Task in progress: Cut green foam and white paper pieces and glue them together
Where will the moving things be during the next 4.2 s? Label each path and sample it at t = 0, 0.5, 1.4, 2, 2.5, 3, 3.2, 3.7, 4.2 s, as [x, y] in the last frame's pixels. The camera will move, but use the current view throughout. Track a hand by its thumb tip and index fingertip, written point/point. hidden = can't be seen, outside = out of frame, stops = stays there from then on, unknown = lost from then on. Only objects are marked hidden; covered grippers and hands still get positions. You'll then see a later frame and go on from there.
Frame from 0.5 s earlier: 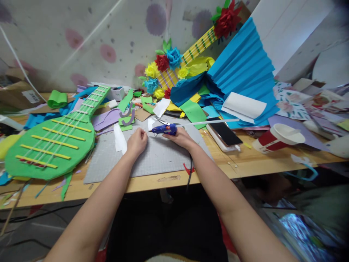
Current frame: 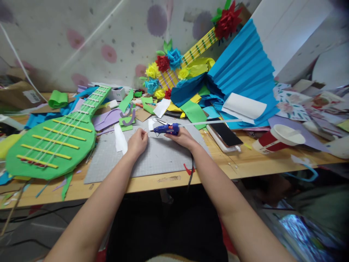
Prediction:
blue hot glue gun: [167, 130] [166, 130] [166, 131] [191, 119] [192, 120] stops
left hand: [146, 134]/[145, 136] [146, 134]/[146, 136] [146, 134]/[146, 136] [145, 131]/[145, 134] [142, 128]/[141, 131] [138, 128]/[137, 130] [137, 128]/[137, 130] [138, 128]/[137, 130] [143, 129]/[143, 130]
right hand: [165, 135]/[165, 132] [164, 136]/[164, 133] [164, 137]/[165, 134] [186, 123]/[191, 123] [187, 125]/[192, 125] [172, 134]/[176, 133] [151, 130]/[151, 125] [155, 126]/[153, 122] [159, 132]/[162, 127]

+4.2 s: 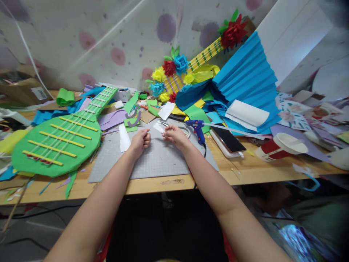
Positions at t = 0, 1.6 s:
white paper piece: [159, 127] [162, 140]
left hand: [148, 130]/[148, 131] [154, 135]/[156, 135]
right hand: [164, 135]/[167, 129] [160, 139]/[161, 135]

